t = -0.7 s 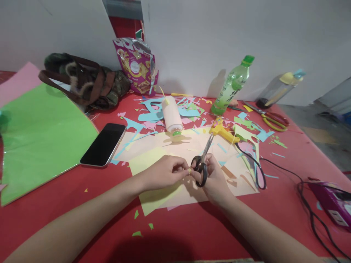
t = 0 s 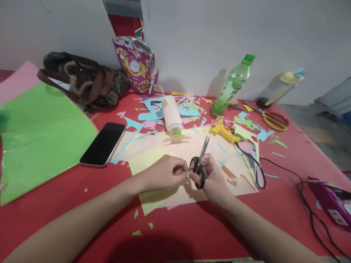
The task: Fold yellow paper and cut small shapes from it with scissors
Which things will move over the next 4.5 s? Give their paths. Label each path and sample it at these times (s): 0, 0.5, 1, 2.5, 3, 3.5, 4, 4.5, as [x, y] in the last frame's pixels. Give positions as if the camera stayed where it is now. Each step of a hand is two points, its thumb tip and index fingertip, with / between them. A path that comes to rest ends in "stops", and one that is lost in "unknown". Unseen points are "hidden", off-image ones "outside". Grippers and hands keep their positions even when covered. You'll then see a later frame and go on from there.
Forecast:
black-handled scissors: [200, 161] [202, 160] [189, 169] [189, 168] [188, 170] [186, 172] [198, 162] [197, 164]
tiny yellow paper cutout: [188, 173] [190, 169] [183, 154] [184, 155] [182, 156] [177, 158] [183, 171] [185, 174]
left hand: [185, 174]/[185, 180] [189, 169]/[186, 177] [182, 154]/[178, 161] [182, 157]/[178, 165] [180, 158]/[177, 165] [175, 160]/[170, 167] [181, 171]/[175, 177] [183, 171]/[180, 179]
right hand: [189, 173]/[202, 164] [191, 170]/[203, 164] [195, 184]/[194, 176] [193, 180]/[194, 175] [192, 182]/[194, 177] [189, 184]/[194, 179] [190, 173]/[202, 165] [187, 174]/[200, 166]

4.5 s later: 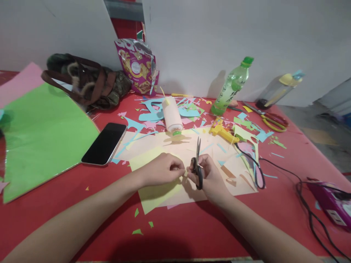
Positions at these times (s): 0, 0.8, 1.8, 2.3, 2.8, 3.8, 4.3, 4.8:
black-handled scissors: [197, 164] [197, 163] [196, 164] [203, 160] [204, 158] [200, 159] [193, 161] [193, 163]
small yellow paper rectangle: hidden [168, 171] [172, 164] [180, 148] [190, 156] [188, 156] [179, 138] [181, 144]
left hand: [183, 171]/[180, 179] [148, 144]/[143, 150] [169, 172]/[176, 157] [171, 148]/[172, 150] [188, 163]/[185, 166] [191, 164]/[190, 163] [180, 148]/[178, 146] [183, 151]/[181, 151]
right hand: [187, 173]/[200, 165] [187, 174]/[199, 166] [188, 173]/[200, 165] [191, 169]/[205, 163] [195, 166]/[207, 160] [194, 166]/[205, 160] [191, 168]/[200, 165] [190, 170]/[198, 166]

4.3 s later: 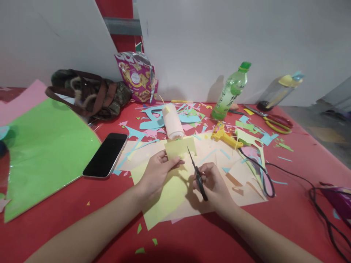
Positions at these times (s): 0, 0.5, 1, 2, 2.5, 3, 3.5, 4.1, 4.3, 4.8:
black-handled scissors: [196, 171] [196, 173] [191, 177] stops
small yellow paper rectangle: [180, 148] [183, 154] [176, 143] [183, 155] [182, 155] [182, 154] [182, 156] stops
left hand: [182, 157]/[179, 154] [185, 160]/[183, 160] [179, 151]/[174, 149] [187, 161]/[180, 157] [186, 162]/[181, 157] [185, 162]/[181, 158] [186, 162]/[181, 155] [186, 165]/[182, 157] stops
right hand: [195, 179]/[203, 175] [193, 181]/[201, 176] [191, 187]/[198, 184] [191, 190]/[193, 185] [190, 190]/[194, 186] [191, 189]/[195, 187] [194, 191]/[195, 187] [195, 192]/[195, 187] [195, 192]/[194, 187] [192, 190]/[193, 187]

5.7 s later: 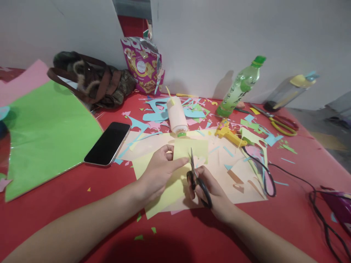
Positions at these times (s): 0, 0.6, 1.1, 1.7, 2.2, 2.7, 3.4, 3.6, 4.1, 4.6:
black-handled scissors: [194, 172] [193, 173] [192, 175] [188, 179] [187, 180] [203, 167] [198, 172] [202, 169] [213, 165] [213, 165]
small yellow paper rectangle: [190, 150] [190, 151] [189, 152] [185, 157] [182, 159] [181, 147] [188, 178] [191, 175] [202, 167] [201, 167]
left hand: [191, 158]/[182, 150] [189, 158]/[178, 150] [186, 159]/[174, 152] [179, 164]/[167, 154] [175, 165]/[169, 151] [179, 151]/[169, 140] [185, 186]/[183, 171] [188, 183]/[185, 170] [196, 175]/[189, 183] [193, 174]/[185, 183]
right hand: [197, 185]/[198, 182] [197, 186]/[198, 183] [197, 188]/[197, 184] [194, 194]/[196, 189] [190, 193]/[193, 187] [202, 184]/[203, 173] [187, 189]/[203, 172] [190, 183]/[207, 170] [199, 172]/[216, 164] [198, 173]/[216, 164]

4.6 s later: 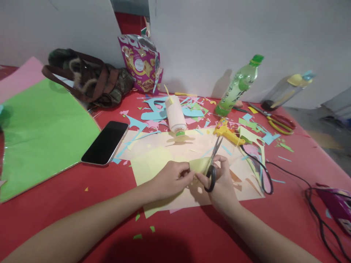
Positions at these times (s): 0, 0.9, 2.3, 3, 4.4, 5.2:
black-handled scissors: [211, 164] [192, 172] stops
small yellow paper rectangle: [200, 166] [183, 139] [185, 141] [185, 142] [188, 144] [187, 145]
left hand: [192, 173]/[184, 182] [178, 144]/[176, 153] [178, 146]/[175, 156] [177, 147]/[173, 158] [182, 150]/[180, 160] [181, 149]/[178, 159]
right hand: [196, 171]/[214, 163] [194, 182]/[199, 181] [196, 180]/[200, 179] [197, 182]/[200, 180] [191, 181]/[198, 179] [188, 179]/[197, 178]

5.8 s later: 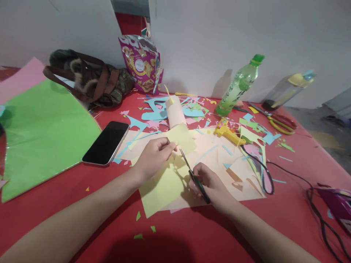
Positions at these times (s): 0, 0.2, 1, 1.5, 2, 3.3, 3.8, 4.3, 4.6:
small yellow paper rectangle: [180, 139] [180, 138] [191, 151] [193, 153] [193, 153] [193, 156] [193, 158] stops
left hand: [177, 143]/[175, 152] [176, 143]/[172, 153] [185, 155]/[181, 166] [186, 159]/[181, 170] [188, 159]/[185, 169] [184, 160]/[179, 169] [184, 160]/[177, 170] [183, 163]/[174, 172] [183, 163]/[174, 171]
right hand: [188, 182]/[197, 180] [191, 184]/[197, 182] [194, 180]/[197, 177] [199, 179]/[199, 177] [198, 178]/[199, 178] [197, 182]/[196, 180] [197, 185]/[193, 181] [197, 187]/[194, 182] [197, 188]/[194, 183]

